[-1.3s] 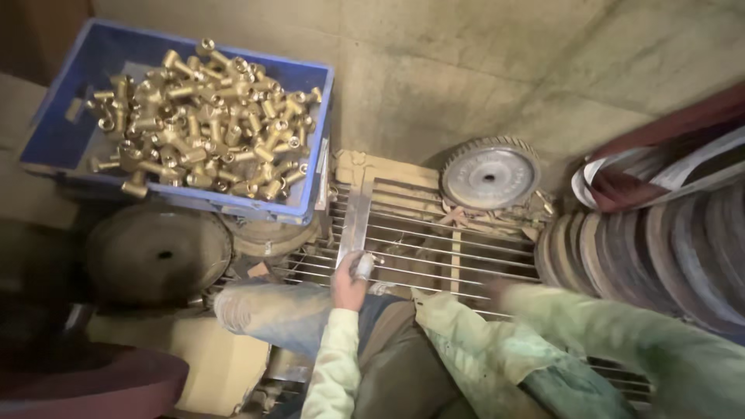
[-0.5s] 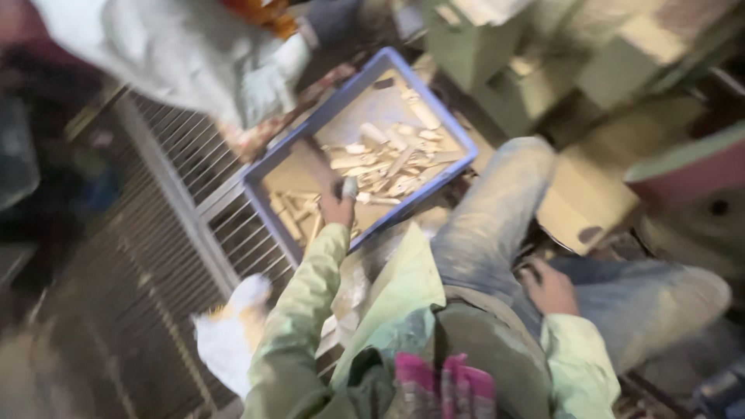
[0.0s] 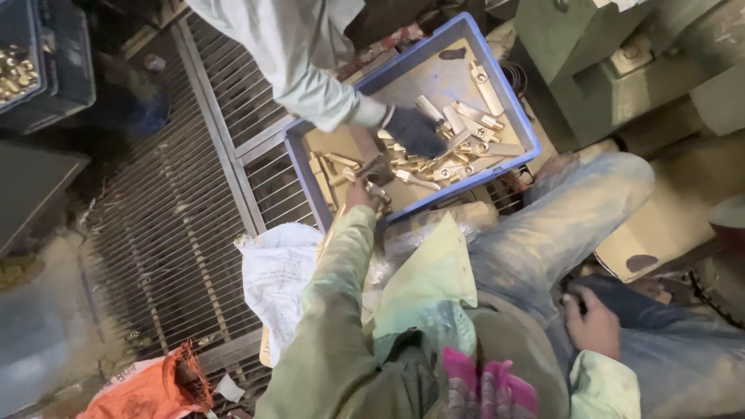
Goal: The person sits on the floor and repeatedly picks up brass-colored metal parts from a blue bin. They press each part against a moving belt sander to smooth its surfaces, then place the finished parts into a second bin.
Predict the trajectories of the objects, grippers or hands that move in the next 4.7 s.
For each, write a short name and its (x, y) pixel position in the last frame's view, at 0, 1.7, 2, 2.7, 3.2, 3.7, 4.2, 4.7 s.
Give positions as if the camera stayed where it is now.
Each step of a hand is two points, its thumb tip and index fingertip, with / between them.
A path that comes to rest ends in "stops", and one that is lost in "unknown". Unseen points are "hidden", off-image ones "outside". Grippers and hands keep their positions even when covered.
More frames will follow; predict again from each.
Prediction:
brass cross-shaped faucet body: hidden hidden outside (683, 388) (736, 346) outside outside outside
left hand: (383, 186)/(368, 165) (608, 304)/(631, 264) (688, 395)/(722, 342) (638, 298)/(661, 318) (675, 315)/(695, 297) (721, 302)/(725, 291) (741, 295)/(729, 285) (738, 293)/(733, 278)

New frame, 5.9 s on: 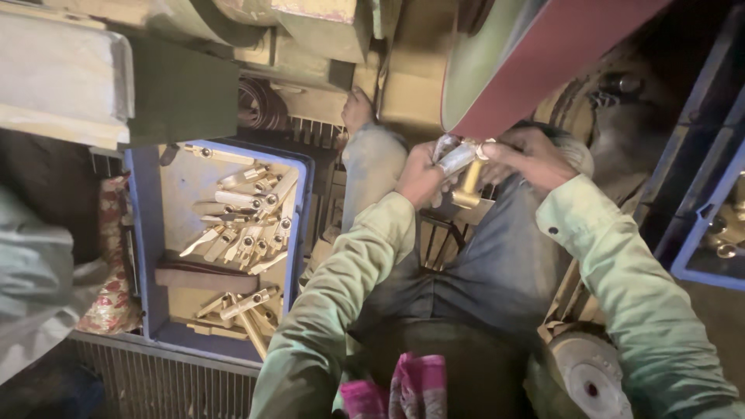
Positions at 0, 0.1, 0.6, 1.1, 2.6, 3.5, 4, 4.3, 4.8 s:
brass cross-shaped faucet body: (477, 163) (477, 165) (495, 277) (486, 209) (478, 166) (483, 154) (488, 184) (489, 252) (488, 158)
left hand: (453, 164)/(460, 161) (456, 161)/(462, 159) (470, 295)/(474, 251) (466, 217)/(475, 187) (460, 162)/(467, 155) (448, 169)/(460, 149) (463, 202)/(460, 170) (464, 266)/(468, 223) (469, 178)/(465, 154)
right hand: (488, 148)/(482, 152) (490, 144)/(482, 152) (480, 296)/(503, 243) (477, 235)/(519, 184) (493, 144)/(493, 135) (496, 136)/(480, 148) (509, 165)/(490, 162) (504, 251)/(496, 213) (474, 190)/(493, 155)

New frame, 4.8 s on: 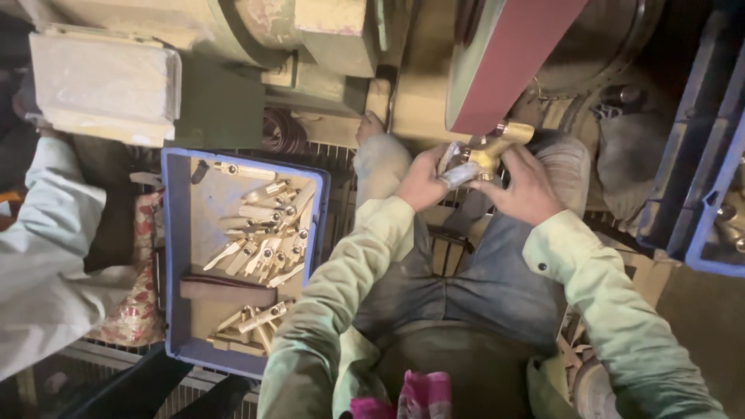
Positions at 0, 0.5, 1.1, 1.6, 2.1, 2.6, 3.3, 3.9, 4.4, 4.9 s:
brass cross-shaped faucet body: (487, 155) (481, 147) (480, 154) (479, 158) (493, 192) (516, 296) (514, 279) (508, 284) (494, 268) (492, 262)
left hand: (470, 174)/(465, 153) (460, 159)/(461, 145) (464, 152)/(465, 151) (454, 163)/(464, 158) (470, 197)/(472, 189) (452, 309)/(470, 271) (455, 323)/(444, 263) (447, 318)/(430, 261) (429, 295)/(434, 248) (423, 268)/(452, 266)
right hand: (476, 185)/(491, 151) (476, 163)/(479, 130) (481, 156)/(481, 135) (486, 137)/(480, 138) (509, 176)/(493, 171) (502, 317)/(519, 260) (524, 316)/(514, 235) (522, 329)/(500, 230) (505, 324)/(499, 233) (477, 305)/(503, 235)

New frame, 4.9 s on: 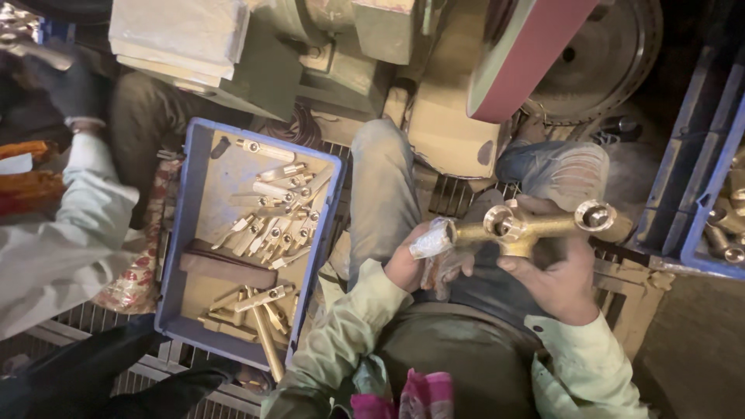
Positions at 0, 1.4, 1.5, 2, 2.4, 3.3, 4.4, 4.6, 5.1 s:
brass cross-shaped faucet body: (513, 227) (501, 221) (504, 219) (531, 223) (714, 223) hidden hidden hidden hidden
brass cross-shaped faucet body: hidden hidden hidden hidden hidden hidden (555, 237) (526, 235) (501, 213)
left hand: (444, 232)/(470, 237) (429, 256)/(426, 205) (433, 253)/(431, 206) (461, 249)/(459, 213) (444, 232)/(453, 216) (440, 221)/(453, 224) (487, 230)/(489, 212) (485, 238)/(488, 207) (479, 225)/(478, 198)
right hand: (500, 261)/(528, 199) (505, 256)/(514, 183) (510, 254)/(520, 184) (536, 256)/(541, 190) (730, 248)/(719, 222) (725, 215)/(740, 213) (552, 267)/(565, 215) (527, 263)/(524, 207) (498, 232)/(509, 180)

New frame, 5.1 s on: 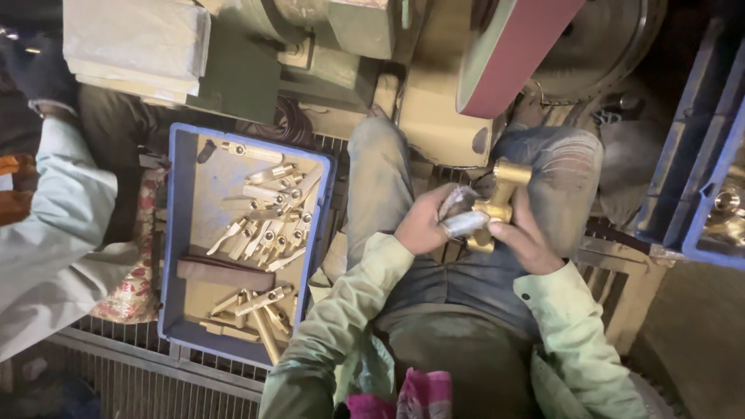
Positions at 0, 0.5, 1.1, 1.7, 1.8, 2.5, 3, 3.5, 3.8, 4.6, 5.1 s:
brass cross-shaped faucet body: (496, 207) (496, 187) (493, 164) (499, 135) (500, 134) (500, 140) (498, 153) (496, 145) (493, 142) stops
left hand: (473, 222)/(471, 193) (470, 203)/(471, 178) (473, 174)/(473, 162) (474, 145)/(475, 146) (475, 144)/(477, 143) (480, 153)/(479, 142) (485, 164)/(477, 160) (481, 151)/(483, 143) (477, 147)/(480, 140) (472, 150)/(479, 132) (479, 143)/(476, 136)
right hand: (493, 228)/(503, 172) (501, 203)/(497, 167) (490, 183)/(506, 151) (501, 141)/(506, 116) (500, 139)/(505, 115) (493, 159)/(510, 125) (495, 167)/(516, 127) (498, 161)/(515, 117) (494, 158)/(512, 108) (491, 152)/(495, 128) (494, 149)/(495, 121)

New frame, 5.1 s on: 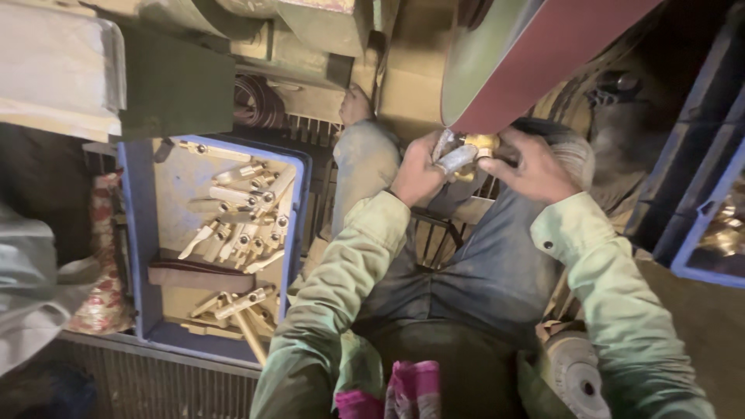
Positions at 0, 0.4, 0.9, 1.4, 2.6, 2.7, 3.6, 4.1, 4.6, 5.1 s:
brass cross-shaped faucet body: (478, 148) (479, 150) (480, 155) (482, 148) (490, 222) (491, 207) (480, 144) (482, 146) (491, 182) (486, 148)
left hand: (465, 155)/(463, 144) (467, 152)/(465, 152) (460, 153)/(467, 150) (453, 150)/(464, 149) (468, 227)/(470, 208) (470, 215)/(473, 195) (458, 149)/(462, 142) (461, 150)/(461, 150) (469, 191)/(465, 178) (468, 155)/(466, 143)
right hand: (482, 164)/(484, 128) (491, 150)/(482, 141) (496, 128)/(489, 151) (498, 117)/(490, 137) (494, 248)/(526, 200) (482, 229)/(511, 183) (478, 150)/(478, 133) (483, 150)/(481, 130) (481, 207)/(512, 159) (480, 159)/(498, 125)

